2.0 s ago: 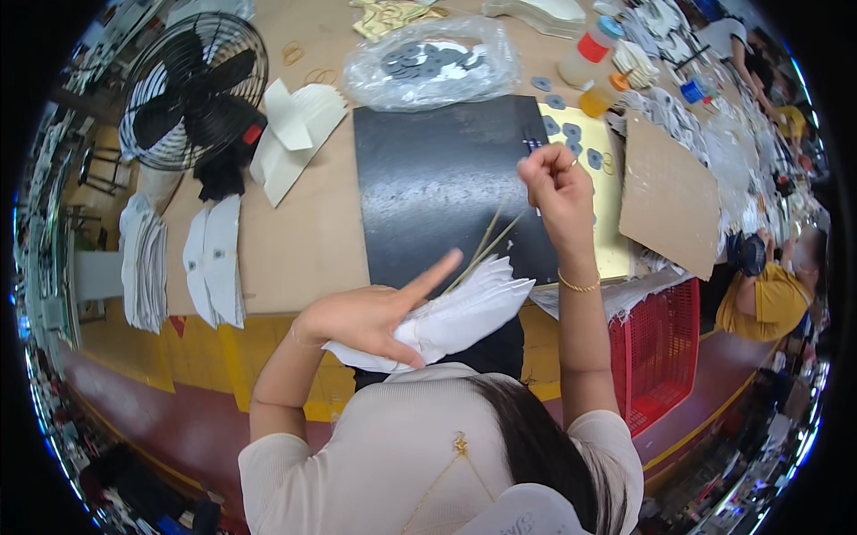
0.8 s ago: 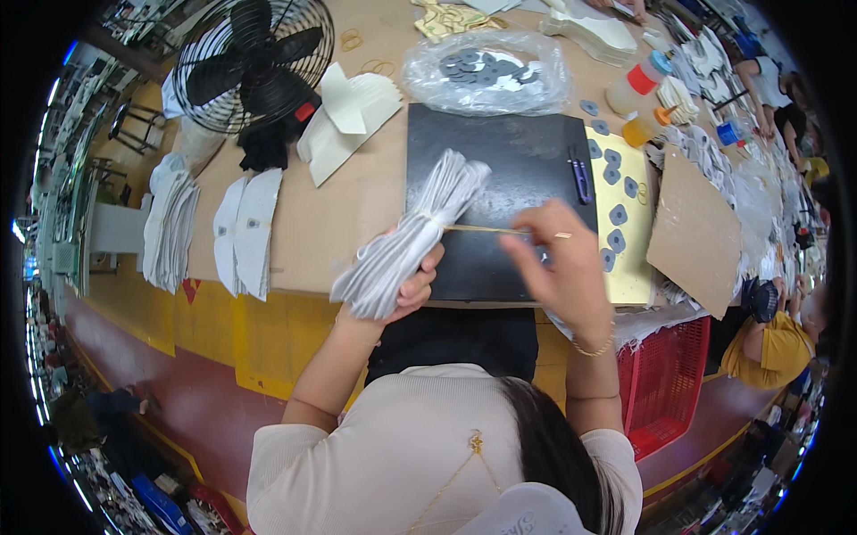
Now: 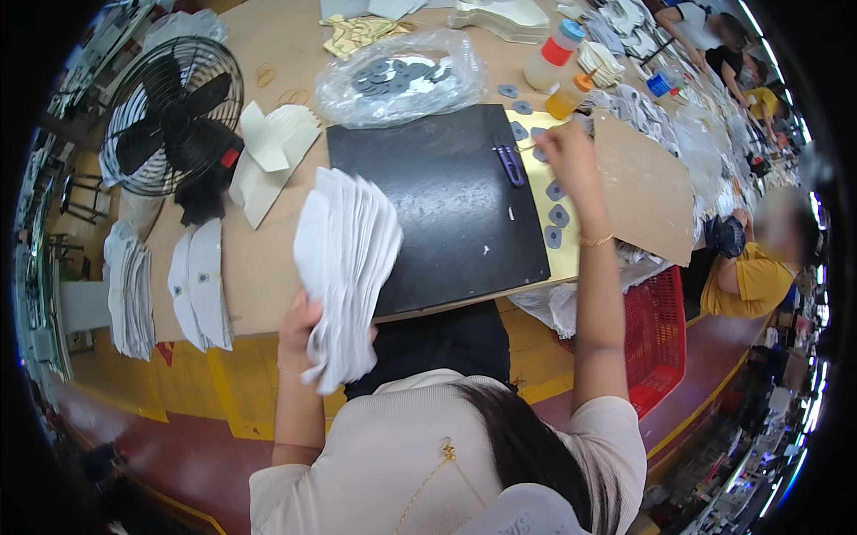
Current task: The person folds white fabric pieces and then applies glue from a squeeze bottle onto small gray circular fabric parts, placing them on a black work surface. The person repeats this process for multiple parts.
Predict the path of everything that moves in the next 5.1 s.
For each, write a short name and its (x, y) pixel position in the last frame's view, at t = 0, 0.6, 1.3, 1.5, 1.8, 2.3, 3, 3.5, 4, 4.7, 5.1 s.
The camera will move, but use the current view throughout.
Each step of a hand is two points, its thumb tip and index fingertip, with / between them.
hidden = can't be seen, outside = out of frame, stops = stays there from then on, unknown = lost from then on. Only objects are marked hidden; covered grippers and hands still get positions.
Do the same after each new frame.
stack of white fabric pieces: (344, 267) (353, 242) (387, 259) (383, 230) (392, 220) (343, 232) stops
yellow rubber band: (532, 147) (559, 136) stops
single white fabric piece: hidden (359, 233) (401, 232) (526, 309) (433, 246) (376, 268) (371, 279) (366, 285) (313, 267) (371, 300) (375, 298)
small label sticker: hidden hidden (412, 231) hidden hidden hidden hidden (387, 282) (438, 327) (395, 253) (396, 247)
left hand: (311, 313)/(351, 271) (367, 234)/(345, 210) (367, 222)/(361, 204) (373, 219)/(363, 198) (389, 236)/(357, 204) (400, 299)/(367, 237) (371, 283)/(375, 262) (358, 257)/(369, 273) (308, 229)/(328, 229) (371, 280)/(375, 271) (377, 272)/(376, 283)
right hand: (535, 137)/(543, 140) (409, 257)/(402, 236) (481, 255)/(489, 242) (579, 267)/(584, 237) (442, 213)/(446, 201) (407, 286)/(399, 267) (403, 278)/(407, 264) (402, 287)/(402, 292) (440, 320)/(448, 326) (398, 250)/(405, 242) (399, 244)/(418, 241)

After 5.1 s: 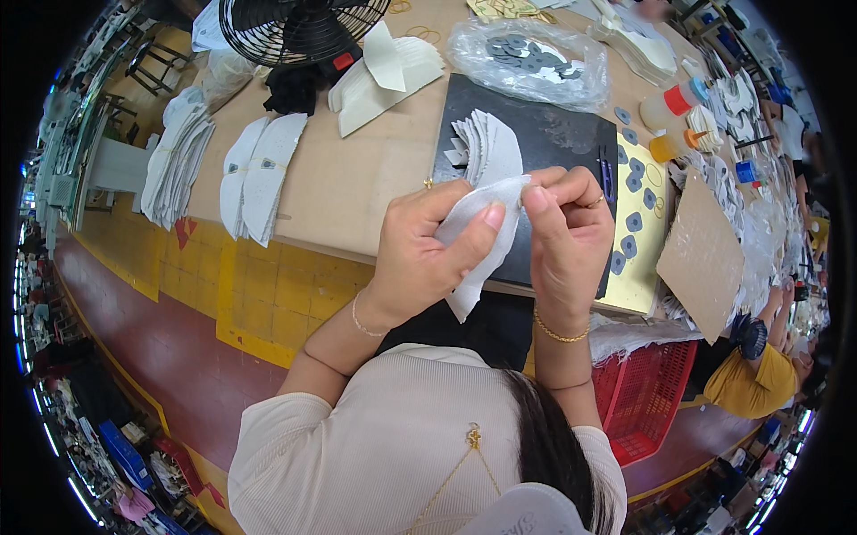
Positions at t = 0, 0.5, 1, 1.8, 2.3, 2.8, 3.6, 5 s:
stack of white fabric pieces: (487, 154) (487, 154) (487, 154) (487, 154) (502, 177) (487, 178) (470, 190) (490, 218)
single white fabric piece: (483, 238) (490, 241) (427, 185) (514, 183) (501, 184) (485, 182) hidden hidden
small label sticker: (526, 198) hidden hidden (515, 182) hidden hidden hidden hidden
left hand: (500, 213)/(485, 226) (514, 223)/(492, 232) (425, 148)/(440, 146) (502, 109)/(522, 115) (503, 278)/(514, 211) (486, 267)/(486, 207) (448, 224)/(452, 161) (465, 105)/(494, 138)
right hand: (532, 196)/(547, 201) (532, 188)/(583, 147) (521, 260)/(516, 211) (502, 262)/(510, 241) (557, 235)/(535, 222) (525, 211)/(503, 221) (493, 227)/(485, 205) (485, 226)/(511, 159)

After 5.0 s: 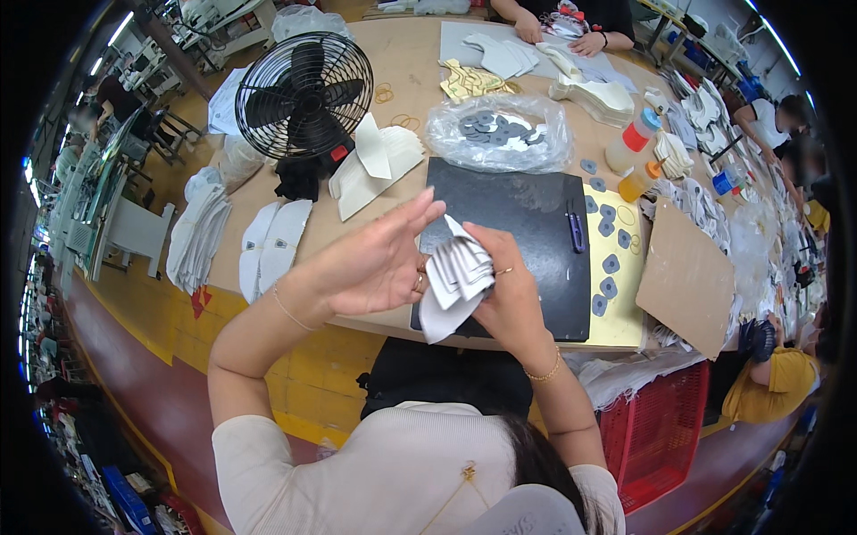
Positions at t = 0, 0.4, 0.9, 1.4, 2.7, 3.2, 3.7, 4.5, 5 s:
stack of white fabric pieces: (455, 278) (477, 258) (487, 226) (486, 181) stops
handful of gray round fabric parts: hidden hidden hidden hidden (503, 116) (497, 228) (476, 263) (468, 261) (439, 160)
left hand: (421, 191)/(456, 212) (407, 196)/(437, 197) (450, 234)/(454, 225) (468, 149)/(467, 128) (511, 120)/(504, 115) (504, 228)/(509, 217) (479, 247)/(492, 251) (469, 232)/(485, 234) (426, 132)/(452, 134)
right hand: (458, 286)/(468, 227) (540, 225)/(497, 211) (555, 216)/(529, 204) (556, 206)/(559, 198) (536, 210)/(539, 203) (532, 222)/(536, 225) (501, 270)/(504, 260) (491, 122)/(499, 114) (464, 124)/(467, 123)

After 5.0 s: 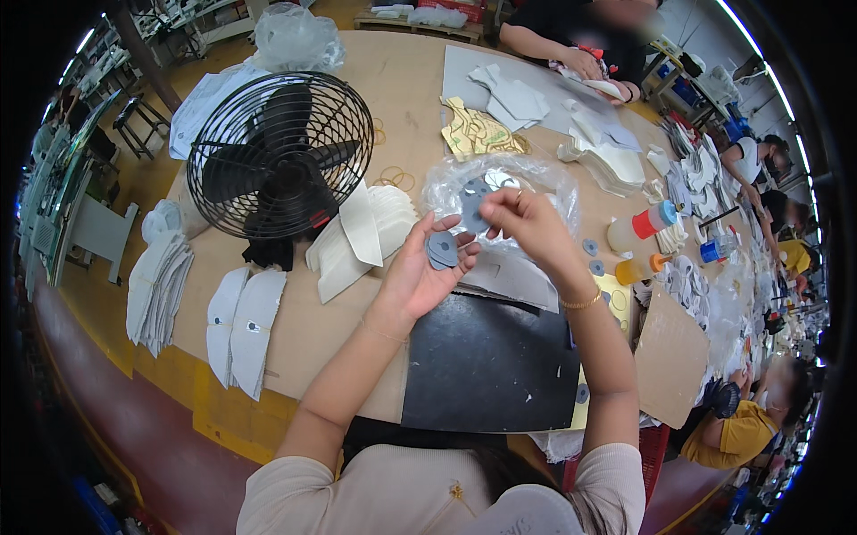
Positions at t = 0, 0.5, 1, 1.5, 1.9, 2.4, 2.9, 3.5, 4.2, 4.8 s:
handful of gray round fabric parts: (442, 250) (426, 256) (422, 254) (420, 248) (423, 249) (431, 232) (420, 236) (418, 234) (410, 244) (421, 236)
left hand: (429, 214)/(459, 218) (421, 225)/(441, 229) (420, 225)/(438, 230) (419, 221)/(434, 223) (422, 222)/(435, 224) (408, 206)/(436, 205) (414, 213)/(428, 203) (400, 207)/(419, 204) (399, 206)/(413, 226) (412, 215)/(429, 205)
right hand: (477, 213)/(478, 206) (517, 193)/(518, 172) (490, 190)/(495, 172) (497, 180)/(500, 175) (520, 169)/(513, 156) (450, 225)/(433, 209) (449, 226)/(437, 185) (431, 224)/(417, 187) (497, 178)/(512, 179) (508, 164)/(513, 164)

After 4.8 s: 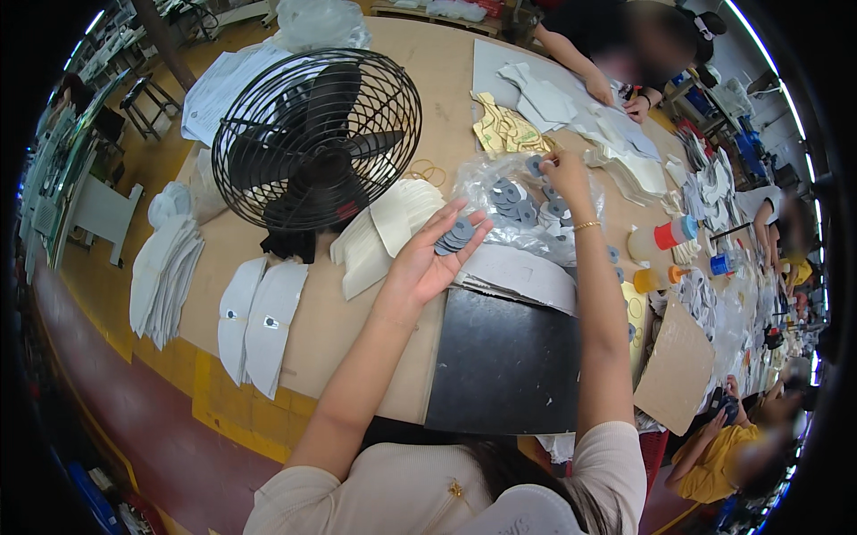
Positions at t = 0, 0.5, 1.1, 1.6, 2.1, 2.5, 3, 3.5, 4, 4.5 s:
handful of gray round fabric parts: (455, 235) (455, 235) (438, 231) (442, 233) (448, 238) (438, 242) (439, 235) (445, 234) stops
left hand: (449, 213)/(465, 203) (456, 218)/(466, 202) (427, 201)/(443, 209) (434, 205)/(450, 208) (442, 209)/(457, 202) (441, 207)/(455, 203) (436, 207)/(448, 209) (445, 217)/(457, 204) stops
right hand: (538, 167)/(543, 167) (486, 209)/(488, 197) (518, 184)/(522, 181) (515, 181)/(511, 175) (480, 240)/(473, 226) (458, 245)/(459, 234) (515, 191)/(527, 184) (530, 174)/(531, 179) (483, 219)/(482, 212) (514, 195)/(520, 186)

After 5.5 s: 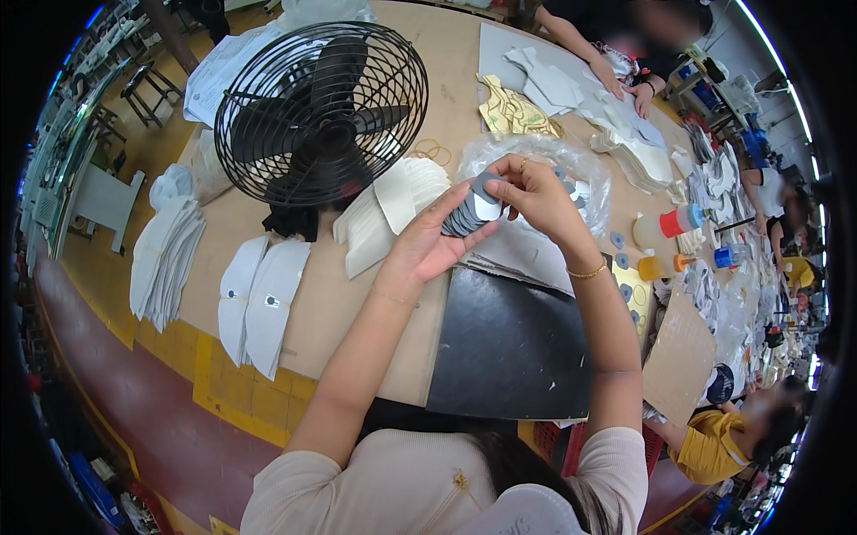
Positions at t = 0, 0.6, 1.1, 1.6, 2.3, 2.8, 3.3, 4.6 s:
right hand: (490, 183)/(489, 179) (485, 209)/(476, 194) (484, 205)/(489, 191) (533, 184)/(541, 172) (533, 173)/(540, 172) (514, 185)/(526, 179) (518, 181)/(527, 174) (529, 183)/(531, 168)

